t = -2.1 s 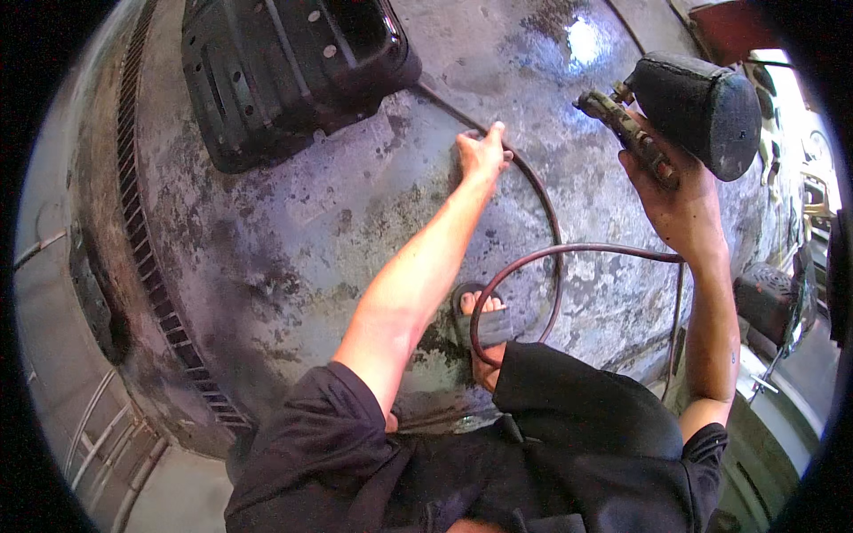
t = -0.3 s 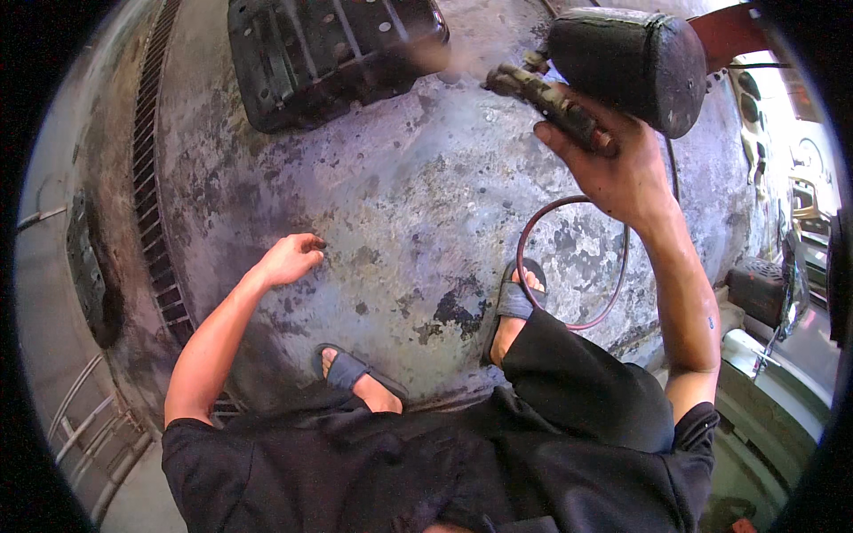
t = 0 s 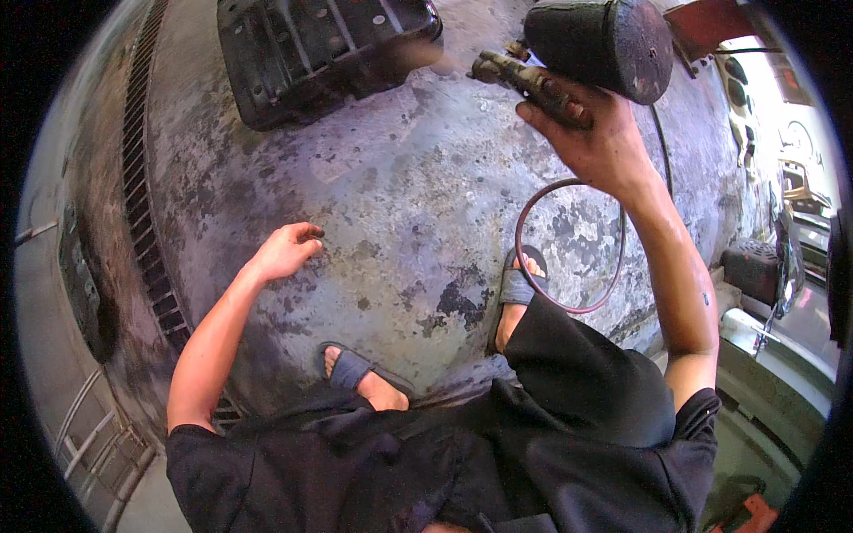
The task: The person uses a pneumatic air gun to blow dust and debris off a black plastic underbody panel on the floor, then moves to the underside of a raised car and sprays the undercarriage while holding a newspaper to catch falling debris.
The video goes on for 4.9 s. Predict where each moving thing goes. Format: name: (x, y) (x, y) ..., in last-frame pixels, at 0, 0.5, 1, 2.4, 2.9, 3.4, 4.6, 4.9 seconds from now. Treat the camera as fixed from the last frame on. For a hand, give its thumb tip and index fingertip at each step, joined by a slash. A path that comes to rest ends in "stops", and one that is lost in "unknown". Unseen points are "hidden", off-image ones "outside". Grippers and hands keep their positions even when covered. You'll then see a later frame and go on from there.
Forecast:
spray gun with black paint cup: (576, 64) (594, 82) (537, 88) (390, 121) (542, 62) (403, 57) (253, 148) (267, 120)
round black paint cup lid: (642, 51) (648, 72) (604, 69) (455, 80) (619, 44) outside (252, 113) (268, 84)
left hand: (317, 246)/(318, 236) (308, 251)/(307, 239) (295, 254)/(294, 242) (269, 295)/(269, 281) (270, 290)/(269, 277) (275, 301)/(276, 286) (278, 298)/(282, 281) (279, 297)/(284, 281)
right hand: (524, 113)/(532, 71) (549, 117)/(558, 92) (501, 141)/(503, 104) (359, 190)/(360, 145) (494, 107)/(505, 74) (365, 140)/(392, 104) (248, 199)/(260, 161) (264, 178)/(278, 141)

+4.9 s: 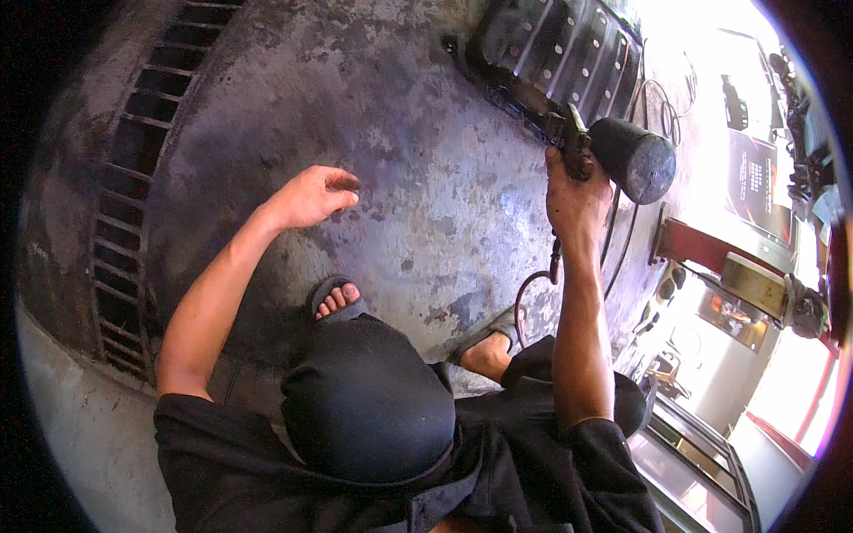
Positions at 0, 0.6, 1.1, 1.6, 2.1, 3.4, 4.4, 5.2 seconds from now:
spray gun with black paint cup: (606, 149) (587, 66) (593, 40) (605, 53) (768, 84) (578, 128) (518, 25) outside
dark red air hose: (520, 290) (520, 290) (520, 290) (520, 290) (616, 240) (299, 229) (284, 166) (309, 138)
round black paint cup lid: (650, 169) (639, 75) (643, 47) (651, 71) hidden (627, 167) (552, 41) outside
left hand: (353, 200)/(354, 186) (341, 202)/(342, 189) (348, 206)/(349, 193) (418, 218)/(420, 181) (630, 275)/(621, 251) (205, 162)/(204, 167) (197, 138)/(195, 148) (205, 118)/(205, 125)
right hand: (551, 151)/(568, 141) (518, 73)/(544, 68) (524, 50)/(557, 48) (543, 65)/(553, 49) (727, 66)/(722, 72) (503, 86)/(526, 111) outside/(478, 23) outside

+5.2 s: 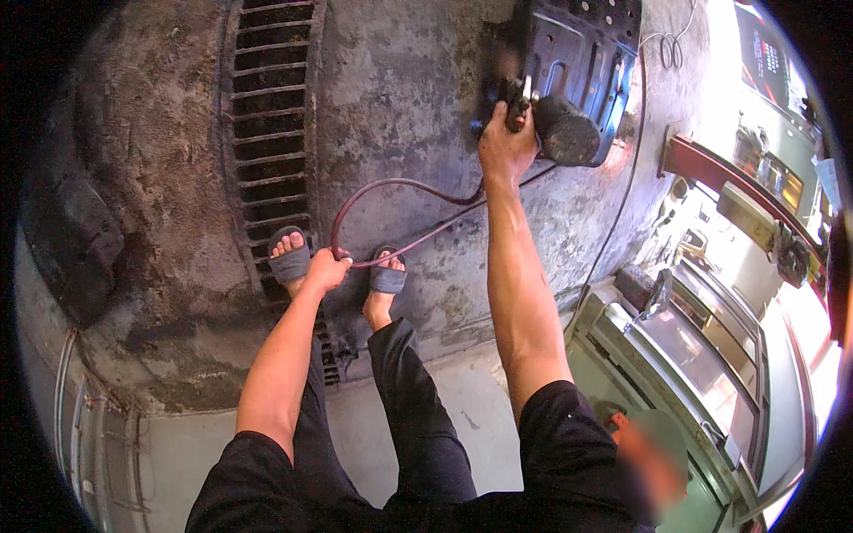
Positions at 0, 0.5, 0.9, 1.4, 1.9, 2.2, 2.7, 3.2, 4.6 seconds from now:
spray gun with black paint cup: (549, 120) (558, 88) (572, 116) (578, 94) (606, 60) (596, 34) (595, 4) (587, 17) (669, 43)
dark red air hose: (376, 184) (379, 169) (384, 187) (388, 178) (398, 147) (398, 114) (394, 81) (380, 83) (458, 123)
round black paint cup lid: (573, 140) (586, 106) (595, 130) (603, 110) (632, 81) (619, 47) (619, 21) (611, 33) (708, 67)
left hand: (348, 261)/(344, 259) (352, 255)/(348, 252) (356, 268)/(351, 264) (356, 265)/(352, 260) (360, 241)/(353, 237) (356, 203)/(350, 195) (346, 167)/(338, 164) (337, 150)/(334, 150) (418, 189)/(410, 191)
right hand: (498, 105)/(521, 102) (507, 75)/(530, 74) (517, 100)/(535, 97) (529, 78)/(548, 77) (555, 39)/(579, 42) (545, 12)/(566, 19) outside outside/(555, 6) (627, 31)/(630, 36)

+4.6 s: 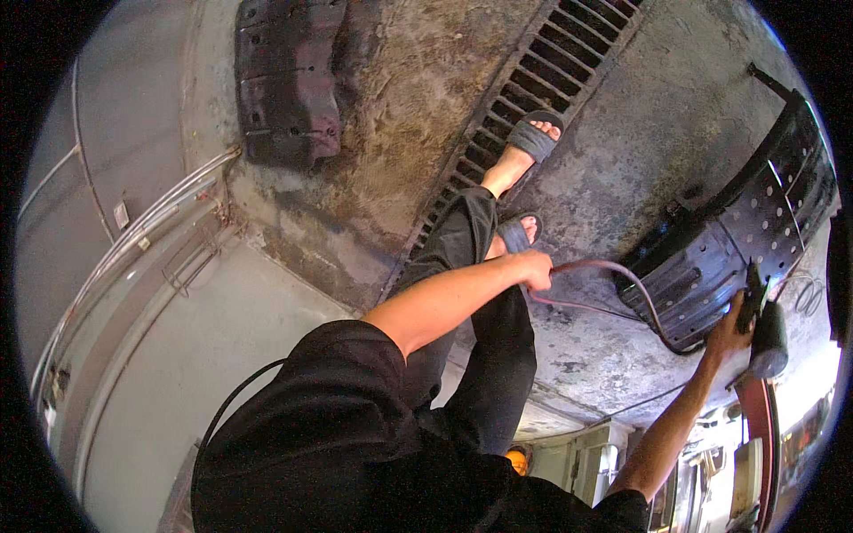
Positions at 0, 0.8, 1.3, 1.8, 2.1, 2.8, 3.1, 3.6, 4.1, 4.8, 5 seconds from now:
spray gun with black paint cup: (762, 322) (638, 483) (601, 511) (589, 520) (643, 522) (741, 451) (777, 414) (768, 373) (782, 356) (785, 342) (805, 319)
dark red air hose: (600, 264) (562, 391) (530, 436) (578, 442) (609, 434) (650, 391) (679, 372) (676, 361) (703, 357) (722, 348) (732, 342)
round black paint cup lid: (770, 361) (629, 512) (598, 530) (588, 531) outside (746, 467) (786, 426) (781, 378) (793, 361) (798, 340) (815, 318)
left hand: (545, 288)/(541, 282) (501, 390)/(505, 386) (507, 410)/(511, 404) (566, 424)/(566, 419) (572, 439)/(572, 431) (605, 397)/(608, 390) (622, 402)/(624, 394) (623, 412)/(623, 407) (651, 416)/(652, 411) (686, 414)/(688, 409) (698, 409)/(700, 404)
right hand: (741, 294)/(746, 295) (626, 458)/(637, 457) (585, 502)/(595, 500) (578, 514)/(590, 511) (632, 510)/(639, 507) (726, 450)/(735, 442) (759, 414)/(770, 404) (746, 381)/(754, 369) (761, 367)/(767, 354) (767, 360)/(771, 345) (783, 333)/(783, 323)

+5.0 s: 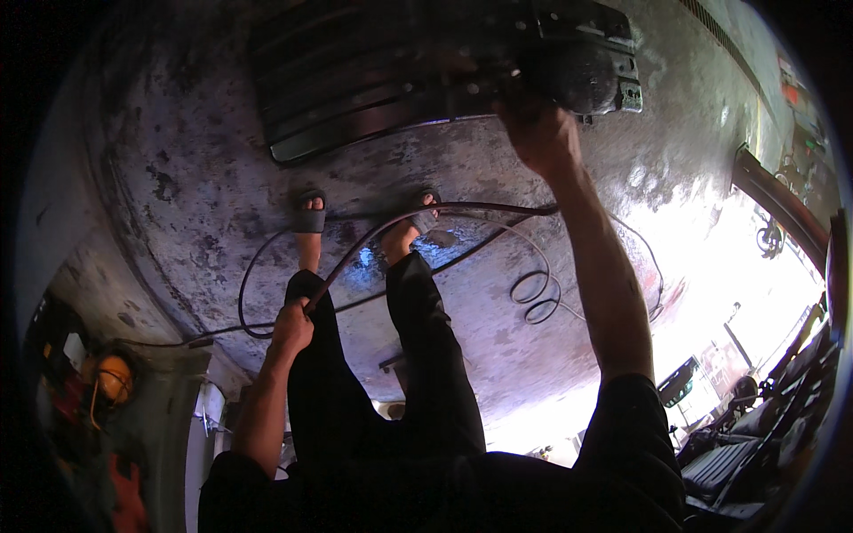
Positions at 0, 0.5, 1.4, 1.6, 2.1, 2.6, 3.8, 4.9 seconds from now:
spray gun with black paint cup: (557, 77) (615, 83) (667, 118) (664, 131) (585, 162) (683, 167) (711, 93) (715, 55)
dark red air hose: (386, 224) (424, 211) (464, 217) (459, 214) (407, 237) (488, 216) (549, 177) (566, 165)
round black paint cup lid: (586, 77) (644, 89) (692, 127) (690, 141) (622, 168) (708, 180) (733, 99) (739, 60)
left hand: (303, 315)/(308, 309) (336, 309)/(339, 304) (366, 294)/(372, 283) (364, 289)/(370, 278) (312, 300)/(317, 294) (399, 267)/(404, 256) (464, 257)/(467, 245) (487, 249)/(489, 239)
right hand: (499, 105)/(498, 85) (562, 102)/(561, 89) (627, 128)/(624, 105) (619, 137)/(625, 115) (537, 188)/(545, 162) (650, 171)/(654, 151) (681, 92)/(684, 72) (685, 53)/(683, 38)

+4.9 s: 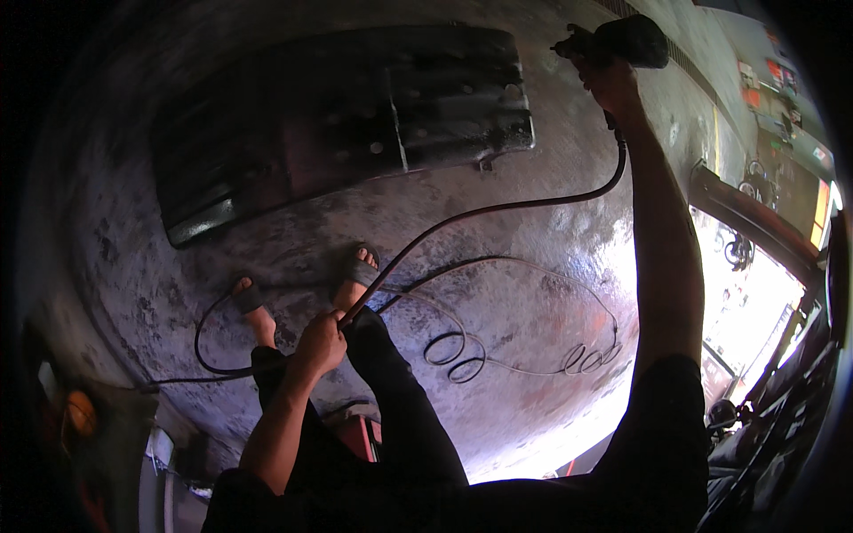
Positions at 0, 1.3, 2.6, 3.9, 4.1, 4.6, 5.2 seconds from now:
spray gun with black paint cup: (613, 45) (382, 13) (322, 279) (180, 351) (176, 348) (180, 346) (177, 359)
dark red air hose: (433, 228) (339, 255) (297, 362) (244, 408) stops
round black paint cup lid: (649, 41) outside (337, 266) (150, 381) (137, 405) (142, 402) (149, 384)
left hand: (337, 330)/(342, 319) (276, 367)/(280, 358) (281, 394)/(277, 387) (156, 378)/(142, 370) (136, 402)/(127, 389) (147, 401)/(132, 390) (158, 382)/(144, 371)
right hand: (568, 54)/(566, 36) (364, 57)/(360, 38) (322, 327)/(311, 304) (201, 389)/(203, 383) (199, 379)/(201, 373) (205, 383)/(208, 377) (200, 390)/(198, 381)

